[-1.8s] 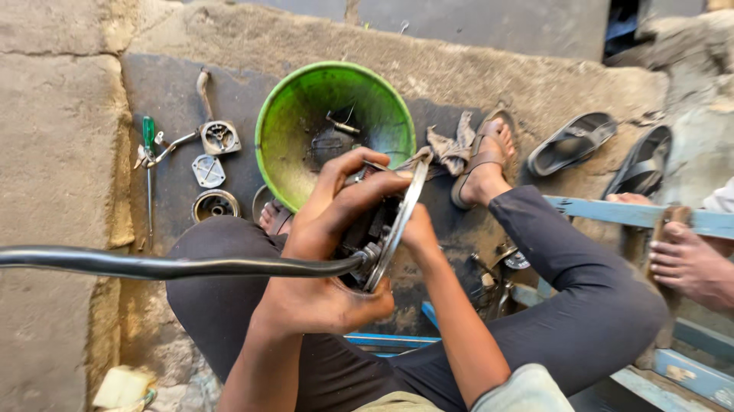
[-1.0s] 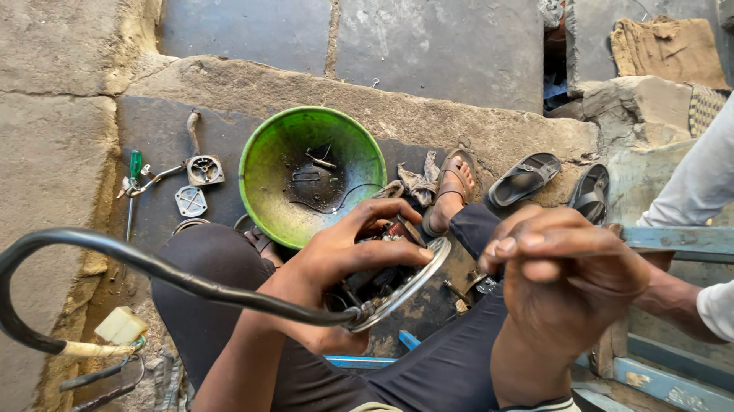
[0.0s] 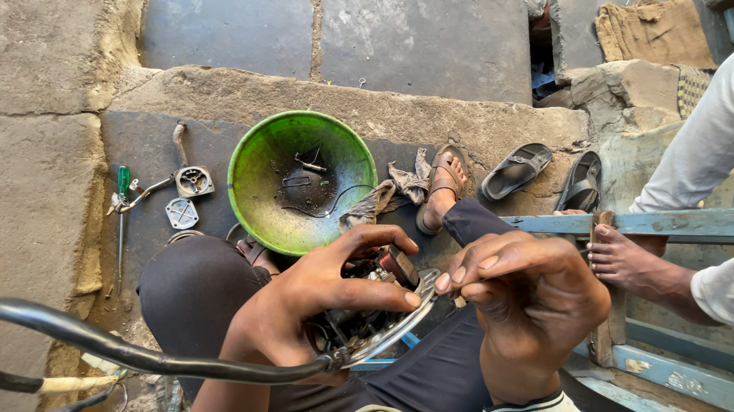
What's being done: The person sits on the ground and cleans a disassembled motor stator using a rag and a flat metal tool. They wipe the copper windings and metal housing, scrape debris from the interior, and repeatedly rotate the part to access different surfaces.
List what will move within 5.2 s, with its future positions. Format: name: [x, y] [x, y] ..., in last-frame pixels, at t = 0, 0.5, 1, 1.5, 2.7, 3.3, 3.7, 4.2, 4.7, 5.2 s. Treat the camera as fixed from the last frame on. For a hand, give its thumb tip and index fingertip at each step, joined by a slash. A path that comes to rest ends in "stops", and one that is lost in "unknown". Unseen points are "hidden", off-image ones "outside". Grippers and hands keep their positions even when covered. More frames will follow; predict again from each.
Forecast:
motor stator with round metal plate and black cable: [373, 307] [379, 306] [373, 304] [382, 289] [382, 292] [380, 293] [380, 296] [380, 292] stops
flat metal blade: [522, 269] [528, 280] [530, 292] [493, 353] [477, 353] [510, 333] [495, 339] [489, 335] [476, 352] [469, 353]
left hand: [343, 393]/[404, 302] [350, 393]/[410, 299] [349, 380]/[412, 292] [354, 355]/[414, 271] [361, 352]/[413, 262] stops
right hand: [473, 283]/[492, 271] [478, 288]/[506, 274] [473, 292]/[499, 280] [430, 322]/[473, 314] [419, 318]/[461, 310] [445, 312]/[487, 301] [439, 313]/[476, 306] [430, 314]/[473, 305] [425, 329]/[460, 316] [419, 318]/[458, 314]

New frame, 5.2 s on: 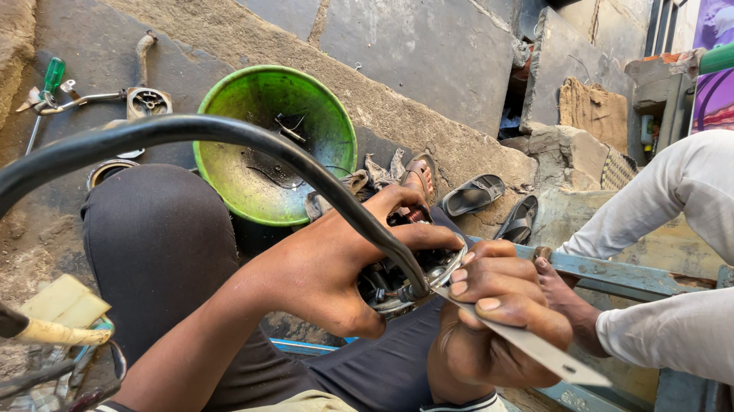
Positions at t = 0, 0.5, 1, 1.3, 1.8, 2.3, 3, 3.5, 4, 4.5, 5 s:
motor stator with round metal plate and black cable: [407, 263] [411, 258] [409, 245] [413, 241] [414, 237] [411, 231] [423, 255] [434, 283] [432, 257] [428, 257] [421, 256]
flat metal blade: [521, 336] [538, 308] [530, 306] [510, 297] [546, 269] [506, 298] [607, 277] [563, 337] [552, 328] [545, 319] [511, 310]
left hand: [368, 328]/[452, 241] [373, 324]/[450, 234] [387, 313]/[449, 218] [408, 300]/[453, 209] [423, 295]/[454, 207] [413, 291]/[452, 201] [402, 322]/[463, 230] [397, 354]/[474, 259] [392, 318]/[471, 239] [390, 317]/[465, 235] [400, 312]/[459, 221]
right hand: [473, 296]/[506, 299] [484, 291]/[512, 287] [462, 265]/[501, 272] [443, 276]/[464, 264] [473, 259]/[488, 255] [449, 266]/[469, 260] [531, 245]/[552, 237] [515, 309]/[545, 306] [476, 317]/[497, 294] [473, 303]/[487, 283] [449, 309]/[456, 295]

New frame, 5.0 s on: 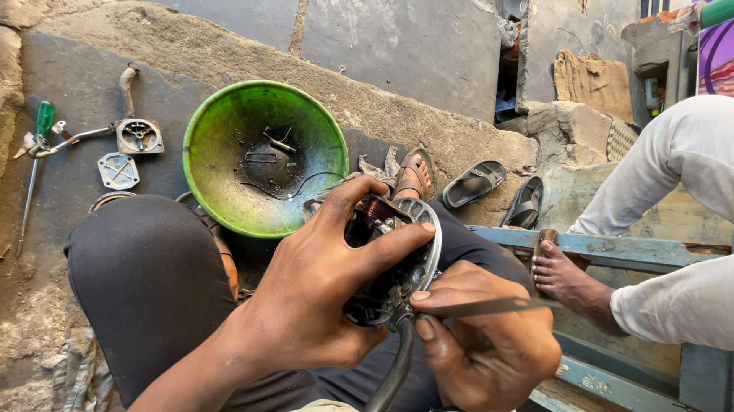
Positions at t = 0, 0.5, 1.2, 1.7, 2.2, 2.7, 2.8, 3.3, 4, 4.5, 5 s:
motor stator with round metal plate and black cable: [395, 261] [412, 275] [415, 264] [416, 299] [349, 228] [345, 197] [349, 208] [382, 254] [397, 280] [458, 365] [409, 313]
flat metal blade: [487, 308] [557, 317] [559, 307] [588, 245] [368, 258] [366, 271] [366, 271] hidden hidden hidden hidden
dirty grey rag: [367, 172] [367, 172] [367, 172] [367, 172] [367, 172] [372, 169] [384, 180] [487, 295] [502, 283] [459, 251] [519, 337]
left hand: [382, 319]/[425, 224] [388, 360]/[447, 251] [381, 321]/[455, 252] [368, 366]/[445, 297] [360, 276]/[344, 203] [345, 248]/[360, 174] [347, 264]/[371, 185] [389, 298]/[418, 227] [373, 336]/[424, 277] [417, 380]/[424, 335] [367, 376]/[422, 283]
right hand: [428, 312]/[432, 297] [526, 309]/[528, 288] [481, 284]/[483, 283] [494, 259]/[496, 262] [355, 273]/[363, 270] [368, 173]/[368, 183] [399, 168]/[398, 162] [412, 290]/[419, 255] [442, 259]/[457, 237] [458, 262]/[471, 234] [444, 346]/[463, 329]

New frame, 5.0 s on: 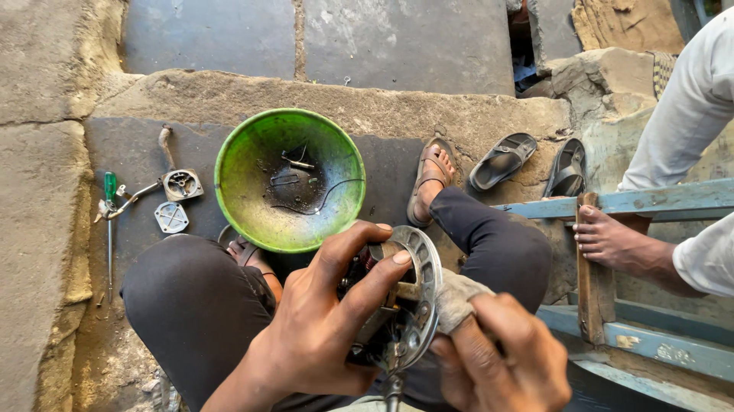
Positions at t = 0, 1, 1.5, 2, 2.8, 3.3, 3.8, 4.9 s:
motor stator with round metal plate and black cable: [399, 298] [381, 294] [391, 293] [381, 270] [394, 273] [378, 283] [402, 298] [300, 280]
dirty grey rag: [456, 300] [434, 273] [471, 337] [421, 344] [436, 336] [412, 348] [454, 328] [426, 381]
left hand: [376, 363]/[395, 266] [378, 350]/[373, 269] [391, 344]/[387, 265] [382, 304]/[384, 260] [386, 289]/[410, 273] [366, 298]/[397, 292] [385, 307]/[415, 303] [257, 332]/[310, 216]
right hand: [444, 326]/[458, 307] [431, 261]/[437, 247] [480, 346]/[487, 306] [418, 327]/[418, 306] [437, 299]/[448, 308] [426, 268]/[439, 281] [428, 253]/[437, 270] [442, 286]/[421, 272]

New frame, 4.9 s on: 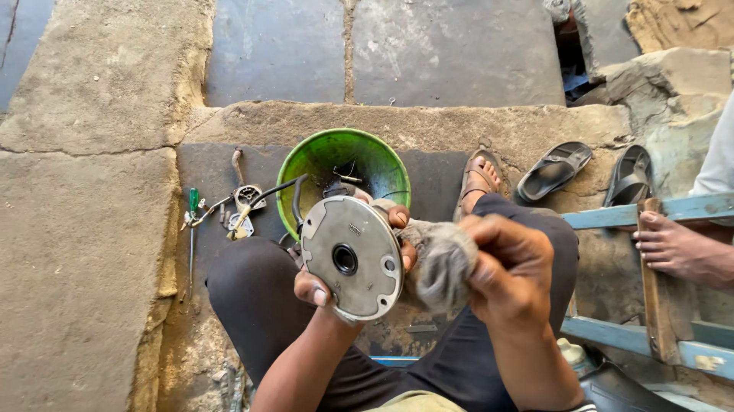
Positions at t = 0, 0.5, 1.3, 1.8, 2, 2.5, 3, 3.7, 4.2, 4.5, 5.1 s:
motor stator with round metal plate and black cable: [353, 257] [362, 272] [374, 303] [372, 245] [373, 247] [386, 266] [384, 268] [381, 288] [398, 284] [402, 286] [364, 246]
dirty grey rag: [438, 263] [422, 277] [444, 300] [430, 268] [427, 275] [448, 279] [449, 293] [409, 330] [456, 294] [472, 283] [415, 250]
left hand: [319, 299]/[361, 206] [328, 306]/[373, 215] [337, 331]/[382, 248] [358, 254]/[368, 197] [361, 259]/[378, 206] [371, 276]/[388, 225] [364, 276]/[393, 223] [373, 324]/[401, 261] [403, 319]/[415, 258] [403, 318]/[412, 258] [339, 267]/[364, 213]
right hand: [474, 262]/[456, 253] [420, 311]/[424, 299] [432, 342]/[444, 335] [426, 289]/[434, 281] [421, 293]/[429, 287] [462, 259]/[454, 254] [482, 292]/[467, 278] [427, 325]/[428, 312] [490, 256]/[479, 261] [532, 268]/[514, 258] [405, 302]/[415, 300]

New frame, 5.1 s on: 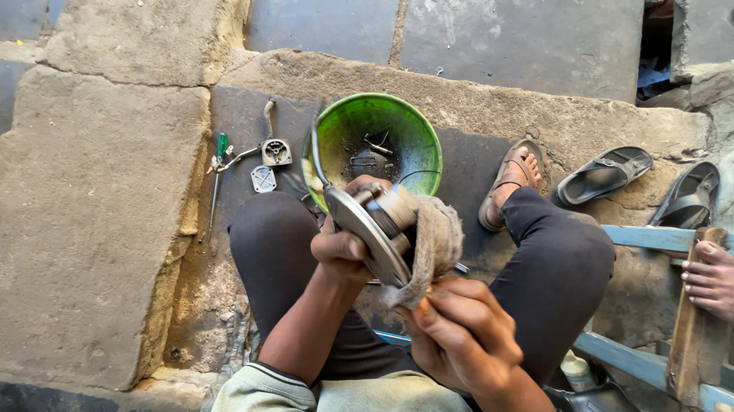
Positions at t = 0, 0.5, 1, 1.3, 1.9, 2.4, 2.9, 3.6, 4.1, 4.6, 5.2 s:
motor stator with round metal plate and black cable: [376, 231] [398, 208] [433, 217] [434, 227] [413, 234] [392, 217] [390, 218] [400, 205] [379, 207] [391, 206] [362, 193]
dirty grey rag: [431, 246] [435, 248] [473, 229] [466, 256] [442, 222] [451, 247] [401, 250] [401, 272] [393, 233] [424, 242] [470, 273]
left hand: [346, 250]/[383, 195] [373, 216]/[400, 184] [453, 273]/[411, 158] [451, 312]/[420, 176] [402, 270]/[410, 161] [339, 161]/[386, 179] [337, 155]/[368, 178] [418, 196]/[390, 188] [337, 144]/[362, 173] [357, 155]/[379, 177] [303, 142]/[360, 154]
right hand: [409, 299]/[421, 300] [429, 249]/[449, 248] [435, 265]/[465, 266] [449, 269]/[471, 265] [441, 233]/[445, 218] [497, 244]/[491, 239] [408, 258]/[410, 244] [428, 207]/[428, 198] [395, 254]/[393, 245] [486, 203]/[484, 195] [496, 293]/[515, 269]

